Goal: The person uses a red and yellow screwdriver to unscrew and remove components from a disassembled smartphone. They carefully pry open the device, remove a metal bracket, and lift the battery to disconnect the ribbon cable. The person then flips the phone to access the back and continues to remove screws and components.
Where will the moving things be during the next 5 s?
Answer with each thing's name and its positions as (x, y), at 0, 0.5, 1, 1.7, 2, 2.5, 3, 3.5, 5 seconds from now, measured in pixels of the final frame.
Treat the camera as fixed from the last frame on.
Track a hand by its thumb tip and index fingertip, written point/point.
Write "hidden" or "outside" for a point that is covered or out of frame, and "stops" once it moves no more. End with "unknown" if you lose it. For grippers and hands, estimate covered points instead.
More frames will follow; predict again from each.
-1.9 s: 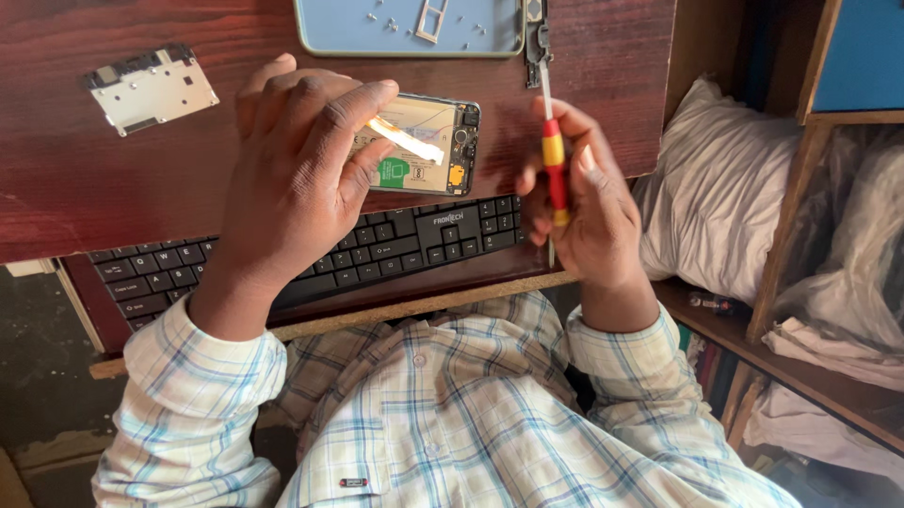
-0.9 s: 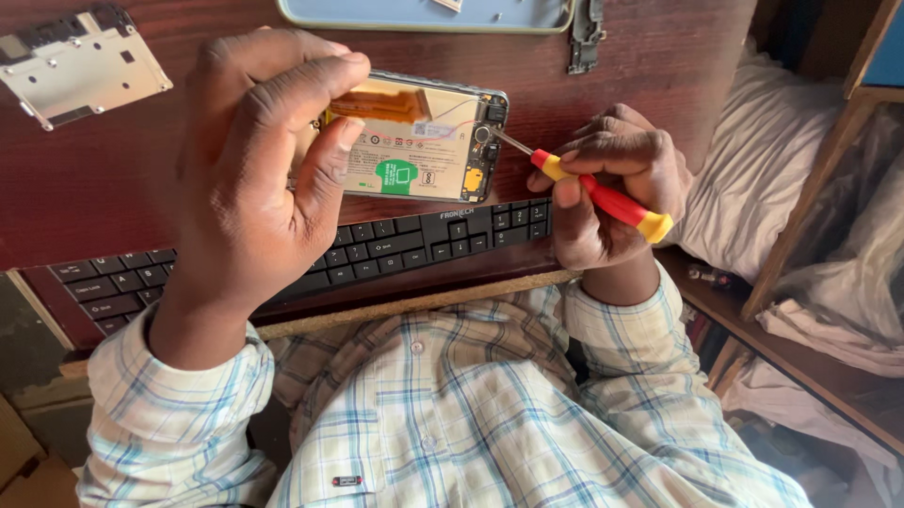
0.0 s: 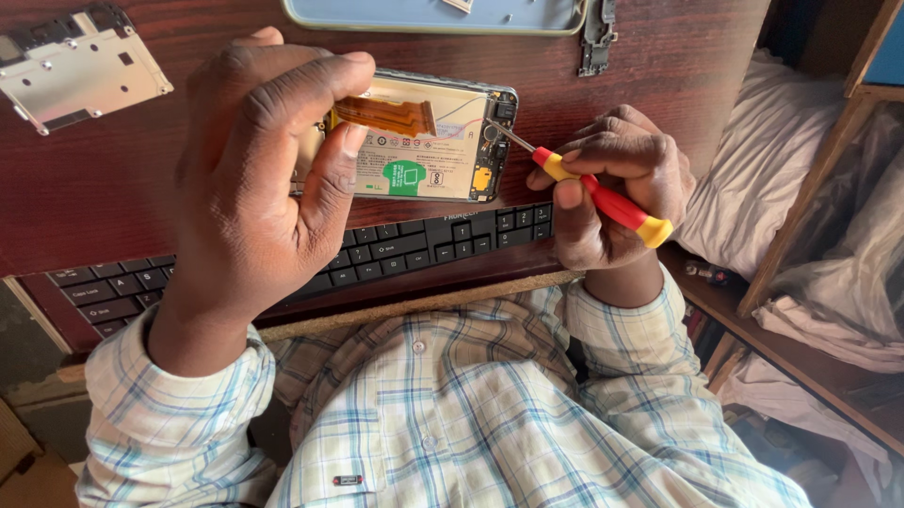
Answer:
opened smartphone: (404, 135) (400, 138) (390, 143) (350, 164) (352, 147) (334, 154) (315, 163) (327, 160) (338, 131)
red and yellow screwdriver: (590, 188) (597, 174) (595, 179) (583, 139) (485, 106) (403, 108) (356, 114) (370, 121) outside
orange ribbon cable: (381, 116) (368, 114) (309, 101) (376, 133) (379, 114) (358, 123) (306, 124) (291, 113) (474, 86)
left hand: (361, 119)/(349, 76) (356, 123)/(342, 78) (326, 119)/(322, 75) (296, 161)/(265, 120) (327, 194)/(269, 155) (333, 194)/(299, 148) (333, 193)/(295, 149) (325, 190)/(286, 148) (339, 179)/(258, 118)
right hand: (561, 180)/(581, 160) (573, 167)/(590, 143) (577, 175)/(591, 145) (497, 187)/(560, 119) (405, 163)/(436, 86) (341, 149)/(352, 100) (318, 141)/(300, 114) (315, 134)/(328, 118) outside

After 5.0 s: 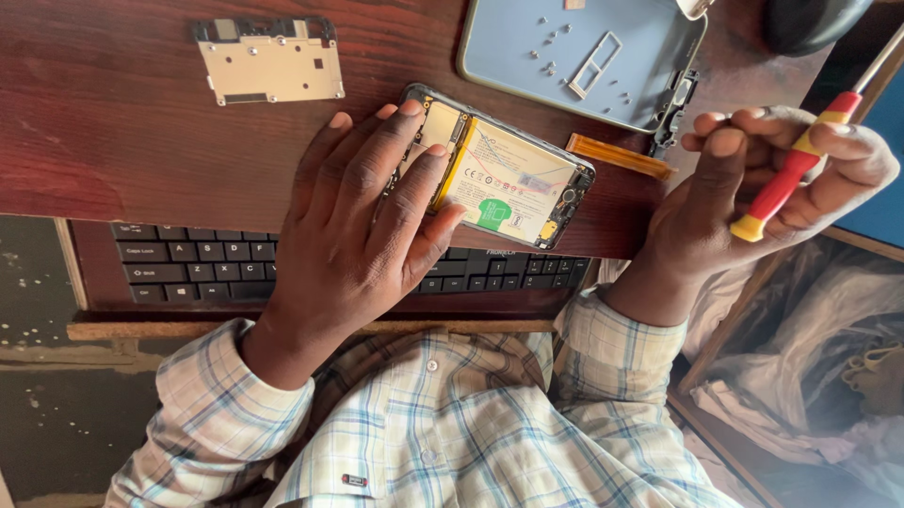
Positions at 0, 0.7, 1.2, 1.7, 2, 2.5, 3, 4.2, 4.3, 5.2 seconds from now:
opened smartphone: (486, 169) (484, 170) (498, 176) stops
red and yellow screwdriver: (809, 150) (822, 200) (826, 229) (818, 229) (825, 229) (662, 232) (656, 188) (704, 205) (711, 212) (691, 203)
left hand: (458, 206)/(437, 145) (479, 231)/(433, 146) (485, 245)/(442, 155) (485, 247)/(441, 157) (486, 243)/(440, 158) (491, 245)/(470, 155) (491, 245)/(474, 155) (495, 250)/(474, 141) (494, 249)/(473, 139) (490, 250)/(468, 136)
right hand: (729, 127)/(812, 142) (860, 304)/(856, 179) outside/(822, 213) outside/(816, 208) outside/(821, 210) (621, 231)/(624, 214) (597, 170)/(621, 158) (686, 189)/(659, 164) (691, 195)/(659, 176) (663, 177)/(646, 176)

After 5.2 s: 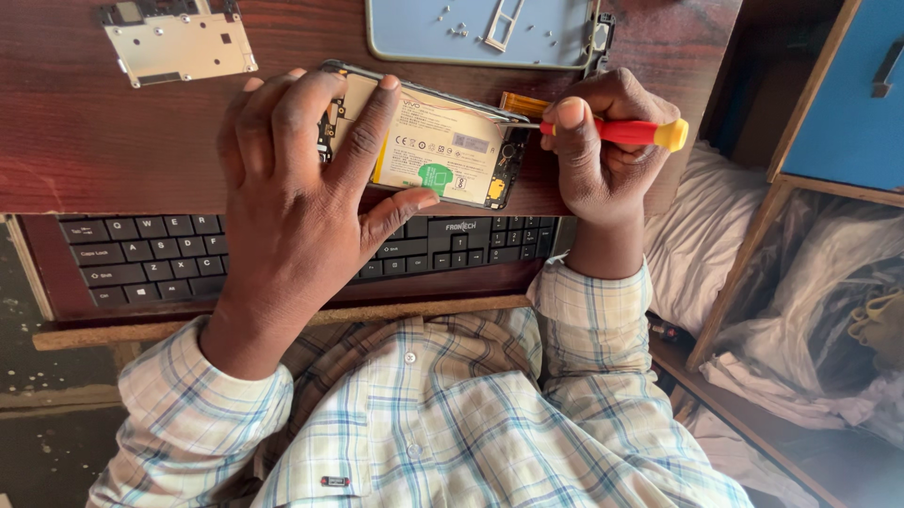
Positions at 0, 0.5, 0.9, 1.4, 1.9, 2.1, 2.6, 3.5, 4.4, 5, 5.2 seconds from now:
red and yellow screwdriver: (603, 131) (603, 128) (604, 127) (609, 133) (659, 158) (566, 218) (568, 170) (579, 172) (536, 180) (583, 168) (578, 161)
left hand: (425, 205)/(382, 93) (428, 220)/(361, 90) (428, 219)/(360, 90) (431, 218)/(359, 86) (400, 198)/(355, 73) (388, 194)/(348, 70) (392, 197)/(350, 72) (392, 194)/(350, 76) stops
right hand: (566, 106)/(564, 115) (568, 103)/(565, 112) (570, 105)/(566, 111) (583, 107)/(572, 113) (660, 172)/(627, 127) (549, 242)/(553, 196) (535, 157)/(527, 158) (556, 155)/(541, 167) (522, 161)/(518, 186) (566, 141)/(553, 165) (557, 140)/(546, 159)

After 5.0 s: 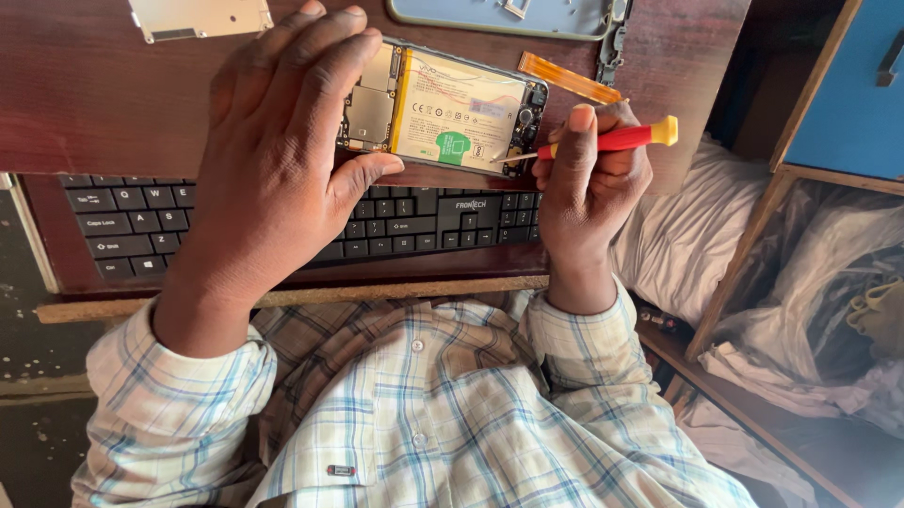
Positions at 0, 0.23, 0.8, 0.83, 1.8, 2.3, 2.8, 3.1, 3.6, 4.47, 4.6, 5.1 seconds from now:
opened smartphone: (436, 107) (436, 106) (437, 103) (437, 102) (440, 101) (442, 99) (442, 101) (441, 99) (444, 98) (478, 121) (483, 118) (474, 156)
red and yellow screwdriver: (599, 144) (594, 136) (597, 138) (598, 136) (598, 135) (605, 134) (596, 132) (604, 131) (634, 146) (529, 223) (522, 223) (521, 193)
left hand: (405, 165)/(360, 45) (402, 168)/(359, 40) (409, 167)/(367, 40) (409, 166)/(367, 41) (408, 165)/(367, 46) (408, 163)/(368, 53) (406, 166)/(369, 44) (406, 166)/(369, 49) (405, 163)/(368, 53) (427, 190)/(425, 54) (434, 191)/(436, 60) (450, 223)/(411, 134)
right hand: (582, 114)/(567, 141) (573, 114)/(560, 135) (585, 111)/(565, 141) (585, 111)/(564, 142) (583, 108)/(561, 141) (598, 107)/(572, 141) (576, 104)/(554, 141) (593, 102)/(570, 134) (636, 114)/(602, 142) (504, 219)/(487, 194) (499, 222)/(488, 180) (499, 199)/(473, 168)

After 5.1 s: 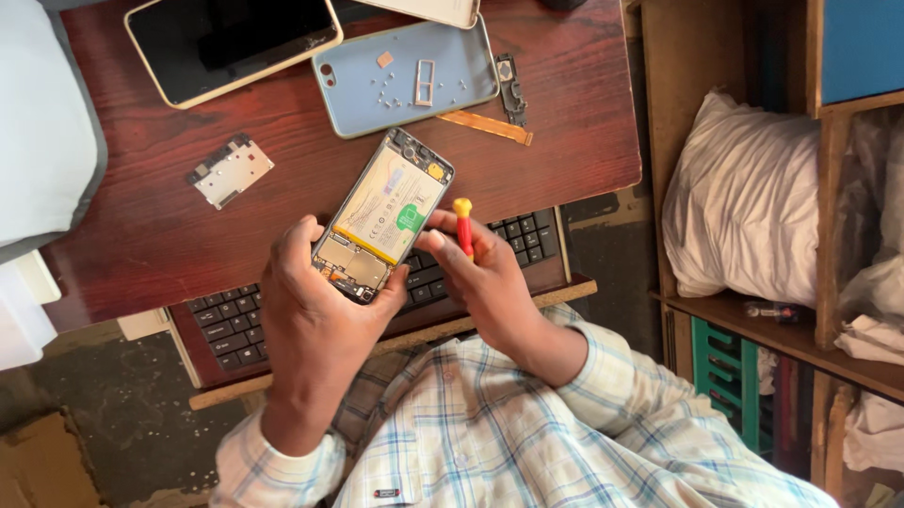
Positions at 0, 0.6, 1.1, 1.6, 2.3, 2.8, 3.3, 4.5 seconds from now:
opened smartphone: (383, 216) (373, 315) (370, 333) (372, 329) (372, 331) (376, 344) (391, 358) (375, 344)
red and yellow screwdriver: (463, 229) (439, 290) (451, 323) (459, 323) (470, 326) (466, 339) (470, 344) (461, 352)
left hand: (397, 269)/(308, 219) (272, 294)/(374, 230) (294, 362)/(368, 262) (294, 359)/(378, 265) (287, 349)/(382, 256) (302, 397)/(383, 281) (348, 446)/(397, 309) (307, 403)/(376, 283)
right hand: (438, 239)/(423, 220) (416, 308)/(415, 309) (413, 306)/(413, 283) (410, 305)/(416, 287) (412, 306)/(421, 294) (415, 310)/(423, 297) (423, 314)/(428, 297) (418, 313)/(421, 298)

